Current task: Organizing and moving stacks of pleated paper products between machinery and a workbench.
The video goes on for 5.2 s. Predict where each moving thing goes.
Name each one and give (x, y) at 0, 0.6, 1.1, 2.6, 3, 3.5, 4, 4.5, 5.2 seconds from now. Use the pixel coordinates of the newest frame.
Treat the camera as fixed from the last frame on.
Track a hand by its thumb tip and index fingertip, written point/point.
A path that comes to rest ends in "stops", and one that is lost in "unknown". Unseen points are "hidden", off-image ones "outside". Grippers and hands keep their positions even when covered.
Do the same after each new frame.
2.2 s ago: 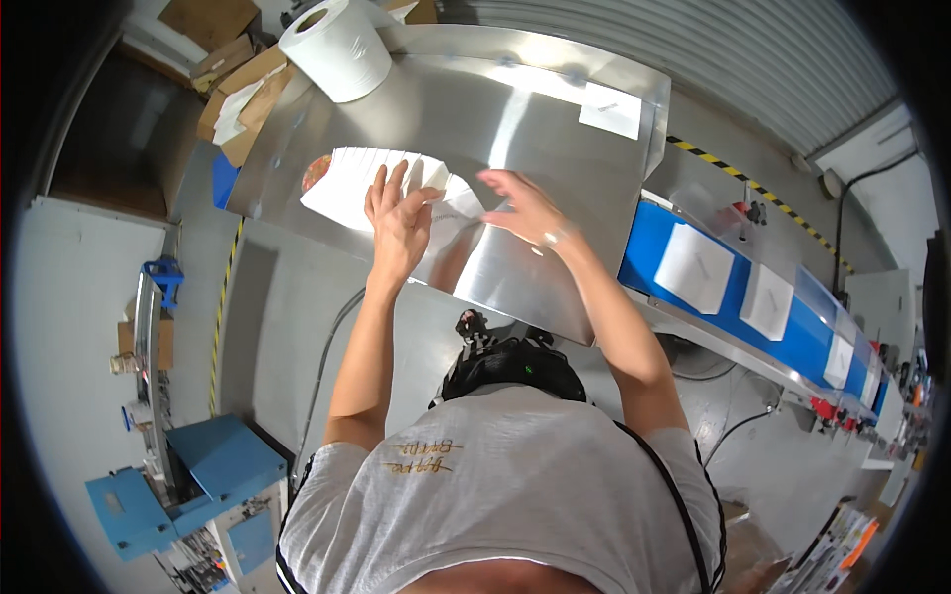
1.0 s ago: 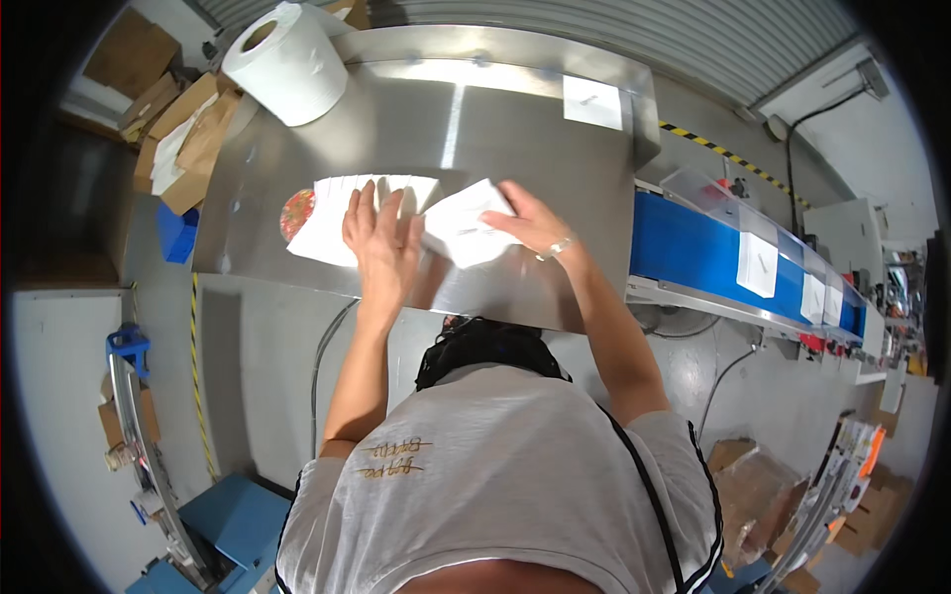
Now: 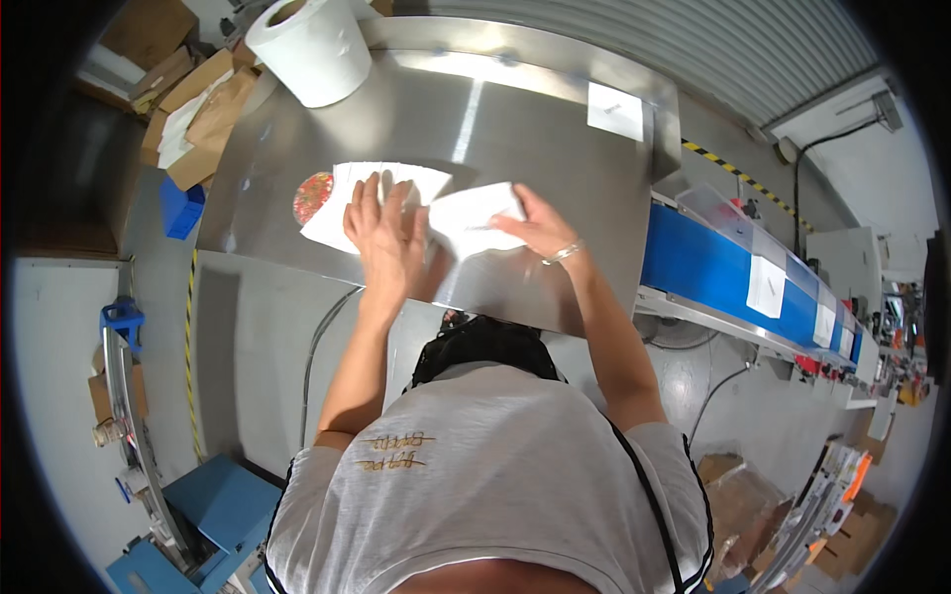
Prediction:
short row of folded white napkins: (371, 203) (377, 209) (384, 203) (355, 199) (368, 188) (601, 251) (645, 266) (638, 256) (641, 249)
white napkin bundle: (475, 218) (859, 347) (859, 347) (859, 347) (859, 347) (859, 347) (859, 347) (859, 347) hidden
white napkin bundle: hidden (442, 213) (568, 223) (849, 338) (849, 338) (849, 338) (849, 338) (849, 338) hidden
white napkin bundle: hidden hidden hidden (700, 252) (827, 320) stops
white napkin bundle: hidden hidden hidden (383, 199) (431, 220) (708, 253) (773, 284) stops
left hand: (417, 214)/(409, 189) (411, 226)/(424, 207) (395, 215)/(391, 187) (382, 224)/(389, 201) (380, 216)/(334, 178) (513, 250)/(515, 211) (551, 268)/(568, 245) (551, 271)/(568, 256) (551, 268)/(567, 256)
right hand: (498, 216)/(501, 199) (559, 221)/(574, 179) (584, 212)/(586, 211) (612, 217)/(639, 194) (448, 217)/(452, 198) (713, 245)/(726, 248) (614, 264)/(627, 233) (584, 269)/(588, 239) (582, 271)/(589, 243)

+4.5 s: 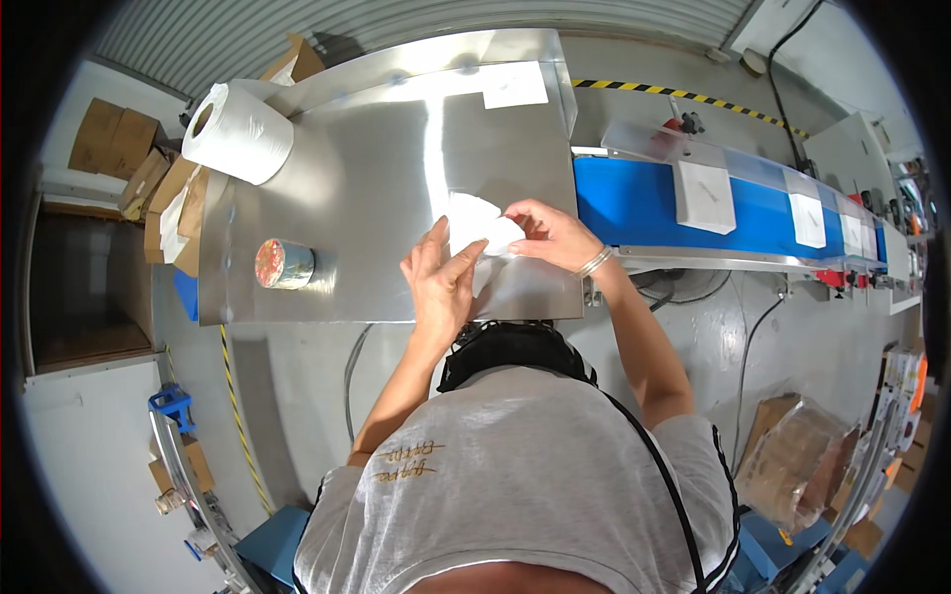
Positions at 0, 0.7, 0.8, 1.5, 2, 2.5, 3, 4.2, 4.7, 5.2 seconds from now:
short row of folded white napkins: (473, 226) (475, 221) (475, 220) (470, 223) (464, 219) (557, 223) (641, 210) (829, 235) (829, 235) hidden
white napkin bundle: (504, 236) (506, 237) (506, 238) (714, 200) (772, 209) (772, 209) (772, 209) hidden hidden hidden
white napkin bundle: hidden hidden hidden hidden (552, 217) (735, 204) (735, 204) (735, 204) hidden hidden
left hand: (474, 263)/(483, 244) (471, 260)/(480, 244) (475, 261)/(481, 243) (456, 253)/(462, 231) (448, 240)/(426, 219) (512, 244)/(517, 226) (522, 239)/(520, 209) (523, 255)/(532, 251) (527, 298)/(527, 284) (564, 515)/(581, 507)
right hand: (512, 250)/(509, 220) (511, 253)/(512, 223) (512, 253)/(509, 225) (653, 200)/(671, 174) (571, 205)/(574, 198) (611, 243)/(624, 180) (652, 192)/(654, 190) (508, 413)/(512, 413) (490, 456)/(490, 452) (439, 500)/(438, 496)

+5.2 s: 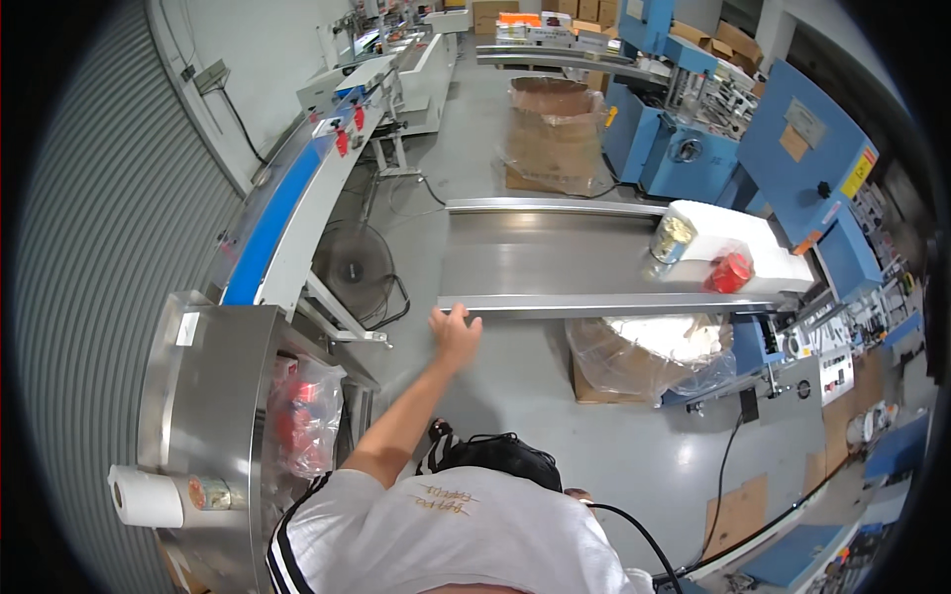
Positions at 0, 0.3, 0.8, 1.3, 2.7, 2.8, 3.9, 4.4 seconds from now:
left hand: (480, 326)/(467, 310) (524, 307)/(514, 285) (577, 289)/(574, 274) (597, 301)/(594, 303) (589, 300)/(586, 299) (591, 305)/(589, 303) (604, 312)/(607, 299) (602, 304)/(604, 292)
right hand: (564, 490)/(561, 491) (568, 495)/(567, 497) (662, 310)/(662, 309) (632, 286)/(636, 288) (616, 283)/(623, 294) (617, 285)/(624, 297) (620, 289)/(633, 284) (620, 292)/(627, 289)

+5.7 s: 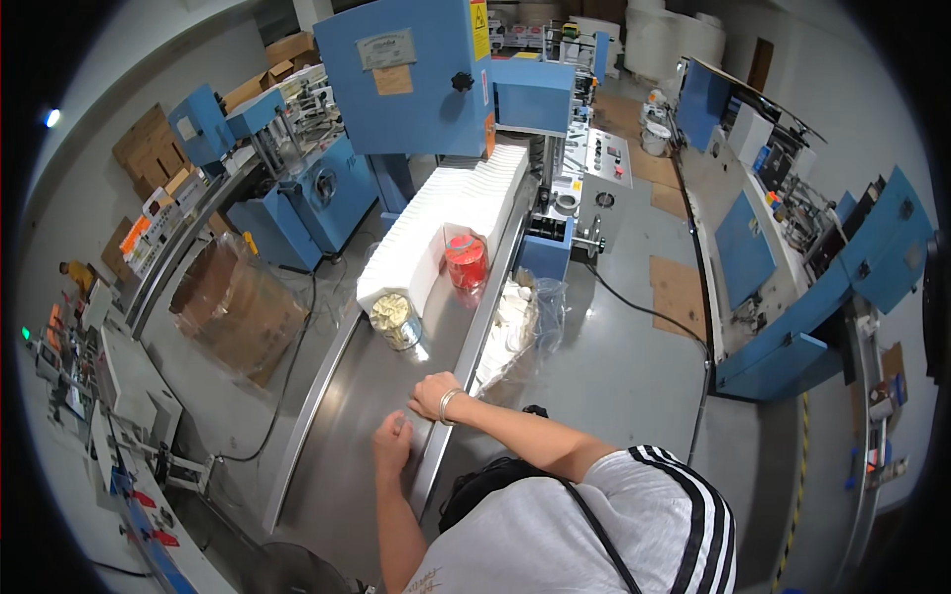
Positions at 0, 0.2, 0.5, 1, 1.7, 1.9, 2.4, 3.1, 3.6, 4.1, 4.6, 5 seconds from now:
left hand: (407, 424)/(403, 415) (408, 425)/(398, 411) (409, 425)/(398, 412) (414, 427)/(405, 417) (423, 417)/(411, 406) (423, 417)/(411, 405) (418, 416)/(405, 405) (398, 425)/(396, 419) (370, 437)/(370, 432) (359, 443)/(362, 439) (376, 352)/(359, 356) (379, 324)/(381, 332)
right hand: (411, 405)/(426, 401) (411, 405)/(424, 401) (410, 404)/(421, 400) (411, 404)/(420, 400) (415, 400)/(430, 393) (417, 402)/(431, 394) (416, 402)/(429, 395) (413, 417)/(424, 412) (413, 419)/(413, 416) (431, 416)/(432, 414) (476, 310)/(472, 307) (471, 279)/(466, 275)

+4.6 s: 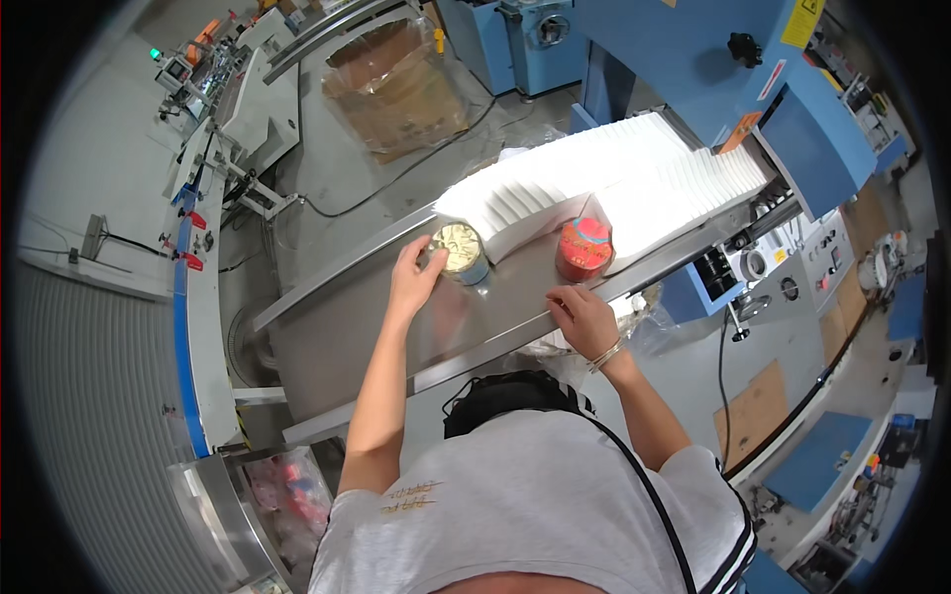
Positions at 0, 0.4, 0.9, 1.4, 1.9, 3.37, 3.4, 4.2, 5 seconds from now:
long row of folded white napkins: (550, 181) (555, 177) (553, 181) (551, 182) (553, 181) (525, 192) (520, 194) (417, 261) (432, 259)
gold-topped tin can: (461, 252) (458, 265) (464, 306) (464, 306) (464, 306) (464, 306) (464, 306) (464, 306) (578, 145)
left hand: (438, 254)/(425, 242) (461, 230)/(464, 234) (468, 204)/(463, 218) (483, 206)/(460, 209) (484, 207)/(463, 209) (465, 207)/(449, 211) (457, 209)/(444, 214) (354, 278)/(361, 272) (341, 285)/(344, 278)
right hand: (551, 305)/(551, 298) (570, 277)/(570, 267) (648, 129)/(651, 127) (646, 123)/(652, 123) (652, 120)/(655, 123) (599, 141)/(616, 145) (591, 140)/(609, 143) (500, 213)/(530, 214) (557, 168)/(585, 121)

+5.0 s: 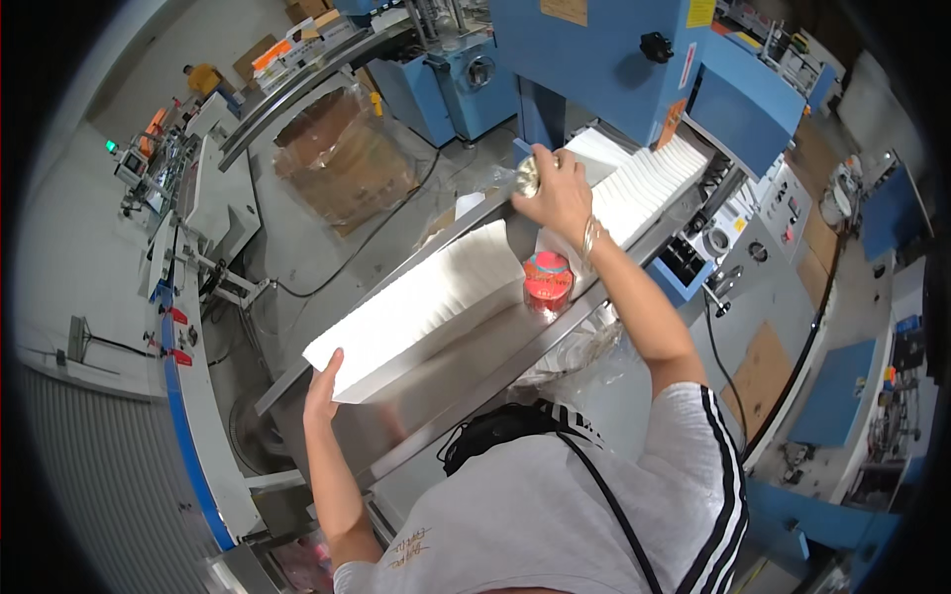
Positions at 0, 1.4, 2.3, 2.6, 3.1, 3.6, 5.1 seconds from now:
long row of folded white napkins: (421, 312) (357, 393) (359, 389) (286, 429) (261, 584) outside outside
gold-topped tin can: (532, 177) (524, 208) hidden hidden hidden hidden hidden
left hand: (338, 353)/(338, 347) (298, 426)/(297, 416) (324, 429)/(325, 412) (266, 477)/(259, 460) outside outside (252, 578)/(245, 584)
right hand: (518, 202)/(534, 153) (414, 319)/(428, 310) (411, 367)/(425, 343) (325, 387)/(329, 351) (245, 550)/(246, 537) (254, 585)/(257, 568) (243, 559)/(242, 562)

